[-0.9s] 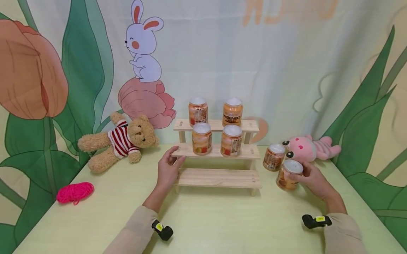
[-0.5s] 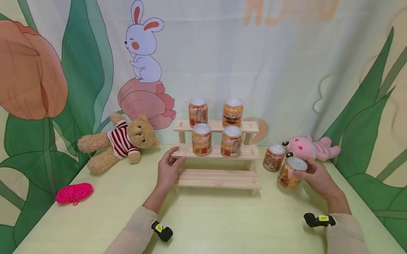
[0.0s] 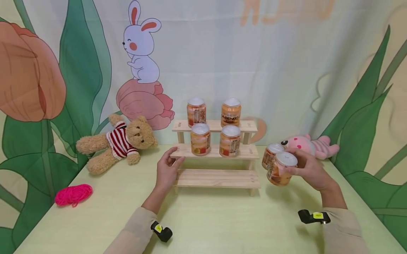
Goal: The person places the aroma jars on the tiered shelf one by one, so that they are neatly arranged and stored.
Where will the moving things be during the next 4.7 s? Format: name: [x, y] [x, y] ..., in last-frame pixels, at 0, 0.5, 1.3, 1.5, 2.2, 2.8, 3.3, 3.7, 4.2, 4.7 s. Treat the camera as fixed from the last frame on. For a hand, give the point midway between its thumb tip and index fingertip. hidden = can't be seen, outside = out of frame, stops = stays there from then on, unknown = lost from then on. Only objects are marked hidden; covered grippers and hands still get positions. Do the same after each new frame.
orange can with white lid: [282, 169] [258, 173] [222, 174] [215, 172] [202, 169] [198, 168] stops
right hand: [276, 158] [254, 162] [218, 164] [212, 162] [199, 160] [197, 159] [198, 159] [211, 155] [237, 142] [258, 137]

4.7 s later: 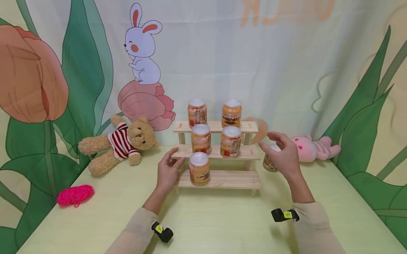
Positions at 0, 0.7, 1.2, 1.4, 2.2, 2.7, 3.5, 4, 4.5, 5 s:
orange can with white lid: [272, 159] [272, 159] [274, 158] [273, 158] [275, 158] [276, 154] [268, 153] [254, 164] [242, 169] [235, 171]
right hand: [259, 138] [270, 145] [270, 148] [270, 148] [274, 147] [273, 144] [265, 144] [250, 155] [239, 163] [234, 164]

